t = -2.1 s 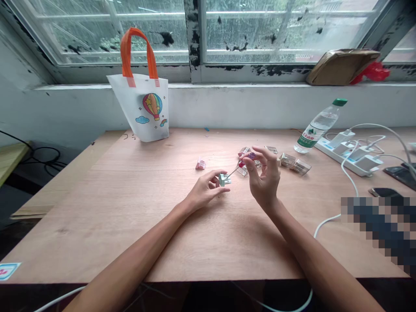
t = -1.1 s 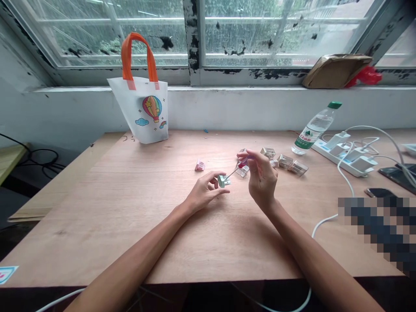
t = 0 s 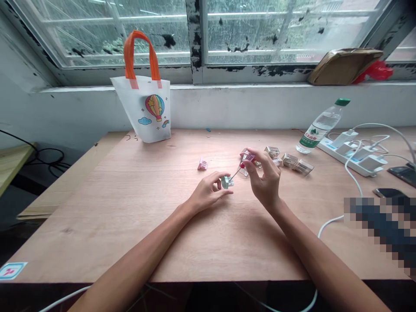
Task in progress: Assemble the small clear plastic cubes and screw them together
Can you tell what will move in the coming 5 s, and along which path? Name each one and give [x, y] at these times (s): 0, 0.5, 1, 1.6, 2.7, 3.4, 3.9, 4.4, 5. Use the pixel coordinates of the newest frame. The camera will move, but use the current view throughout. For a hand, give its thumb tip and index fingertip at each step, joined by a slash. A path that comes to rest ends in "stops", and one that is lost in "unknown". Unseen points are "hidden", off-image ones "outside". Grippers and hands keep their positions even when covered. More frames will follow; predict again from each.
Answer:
small screwdriver with red and purple handle: [242, 166] [242, 165] [243, 166] [241, 164] [244, 165] [244, 163] [246, 161] [263, 181] hidden
small green plastic cube piece: [226, 182] [225, 181] [226, 181] [224, 179] [225, 179] [225, 179] [225, 179] [220, 172] [220, 173]
left hand: [233, 193]/[232, 176] [233, 191]/[230, 175] [235, 193]/[231, 176] [233, 190]/[230, 174] [232, 190]/[231, 175] [234, 190]/[231, 175] [233, 189]/[230, 174] [228, 180]/[223, 168] [229, 179]/[224, 168]
right hand: [246, 163]/[245, 151] [253, 160]/[250, 149] [245, 161]/[251, 152] [248, 160]/[249, 147] [250, 159]/[249, 151] [257, 154]/[254, 143] [261, 151]/[257, 143] [253, 167]/[256, 174] [240, 172]/[246, 172]

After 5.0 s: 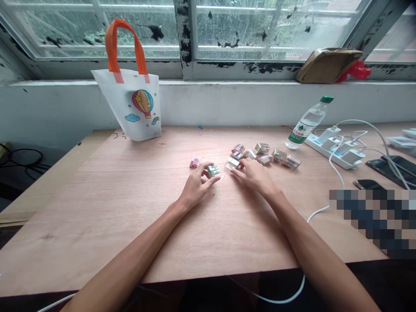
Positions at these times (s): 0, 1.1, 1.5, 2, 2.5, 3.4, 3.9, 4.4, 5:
small green plastic cube piece: [213, 171] [212, 169] [213, 170] [223, 160] [277, 169] [273, 170] stops
small pink plastic cube piece: [194, 163] [194, 163] [194, 163] [194, 163] [195, 162] [197, 161] [202, 164] [206, 164] [219, 172]
clear plastic cube cover: [232, 164] [218, 166] [217, 168] [229, 158] [286, 170] [281, 171] stops
left hand: [221, 177]/[216, 166] [219, 177]/[212, 165] [219, 181]/[212, 166] [223, 184]/[214, 158] [198, 162]/[193, 150] [196, 163]/[199, 151] [204, 168]/[203, 155] [211, 169]/[206, 157] [228, 181]/[216, 170]
right hand: [233, 170]/[239, 169] [223, 169]/[219, 160] [221, 172]/[218, 161] [231, 162]/[227, 152] [279, 167]/[280, 169] [232, 166]/[224, 161] [224, 180]/[220, 179] [224, 179]/[225, 177] [228, 169]/[228, 173]

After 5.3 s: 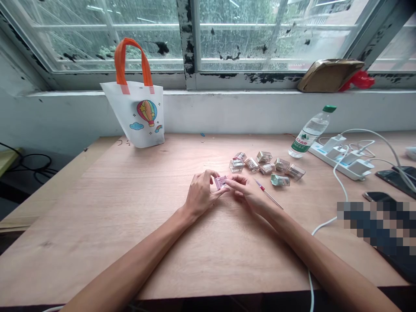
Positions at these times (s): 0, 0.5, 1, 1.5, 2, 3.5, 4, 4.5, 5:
small pink plastic cube piece: [220, 182] [222, 182] [223, 182] [215, 174] [215, 175] [220, 183] stops
left hand: [227, 187]/[218, 179] [226, 185]/[220, 178] [226, 187]/[222, 176] [222, 181]/[211, 170] [222, 181]/[213, 171] [228, 186]/[224, 179] stops
right hand: [227, 181]/[227, 185] [226, 183]/[226, 183] [229, 178]/[228, 187] [222, 190]/[219, 188] [214, 205]/[213, 207] [225, 186]/[223, 189] [226, 184]/[223, 186] [225, 184]/[226, 183] [224, 186]/[223, 179]

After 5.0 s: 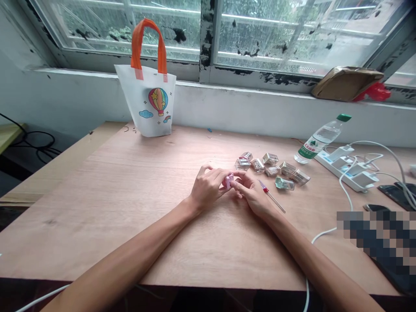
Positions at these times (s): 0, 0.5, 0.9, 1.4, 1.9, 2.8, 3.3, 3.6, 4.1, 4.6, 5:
small pink plastic cube piece: [229, 181] [229, 181] [229, 180] [228, 177] [228, 178] [215, 165] [221, 172] [226, 178] [227, 174] [232, 178] [232, 178]
left hand: [231, 180]/[233, 176] [232, 182]/[233, 175] [233, 181]/[232, 173] [231, 180]/[230, 171] [232, 181]/[232, 171] [226, 170]/[216, 163] [231, 178]/[221, 168] [233, 182]/[227, 173] [231, 183]/[233, 165] [232, 185]/[238, 167] [232, 184]/[238, 168]
right hand: [231, 182]/[229, 175] [232, 183]/[229, 176] [234, 180]/[231, 176] [234, 179]/[231, 184] [236, 178]/[230, 185] [242, 192]/[244, 194] [240, 188]/[240, 193] [241, 182]/[239, 182] [242, 179]/[240, 177] [239, 181]/[237, 181] [239, 180]/[235, 182]

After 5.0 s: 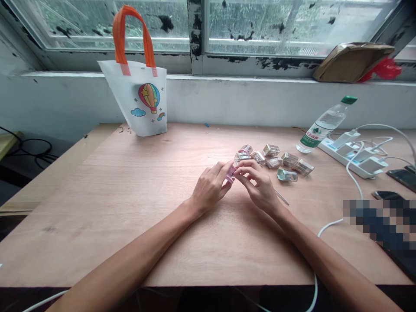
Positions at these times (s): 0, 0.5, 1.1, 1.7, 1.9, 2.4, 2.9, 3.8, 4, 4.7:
small screwdriver with red and purple handle: [277, 192] [277, 192] [274, 182] [271, 172] [270, 169] [267, 170] [265, 170] [264, 170] stops
small pink plastic cube piece: [231, 173] [231, 174] [232, 176] [239, 186] stops
left hand: [231, 180]/[236, 163] [230, 179]/[237, 163] [231, 183]/[239, 166] [241, 197]/[242, 185] [239, 193]/[241, 181] stops
right hand: [238, 175]/[234, 177] [236, 175]/[236, 174] [236, 177]/[233, 171] [254, 171]/[251, 170] [265, 158]/[262, 153] [263, 161]/[263, 154] [263, 161]/[260, 154] [260, 165]/[255, 153] [261, 166]/[255, 155] [255, 169]/[262, 158]

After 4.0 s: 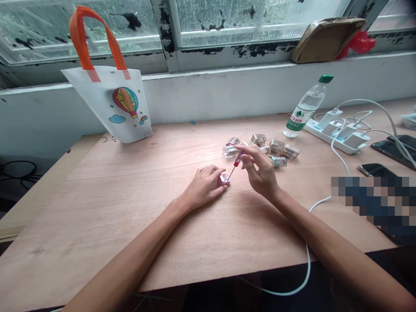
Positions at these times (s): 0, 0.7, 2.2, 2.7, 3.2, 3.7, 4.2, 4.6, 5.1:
right hand: [242, 158]/[234, 148] [237, 162]/[242, 151] [244, 158]/[234, 148] [240, 160]/[235, 151] [237, 161]/[240, 154] [236, 162]/[246, 164] [244, 159]/[234, 157] [240, 161]/[233, 150] [240, 159]/[236, 148]

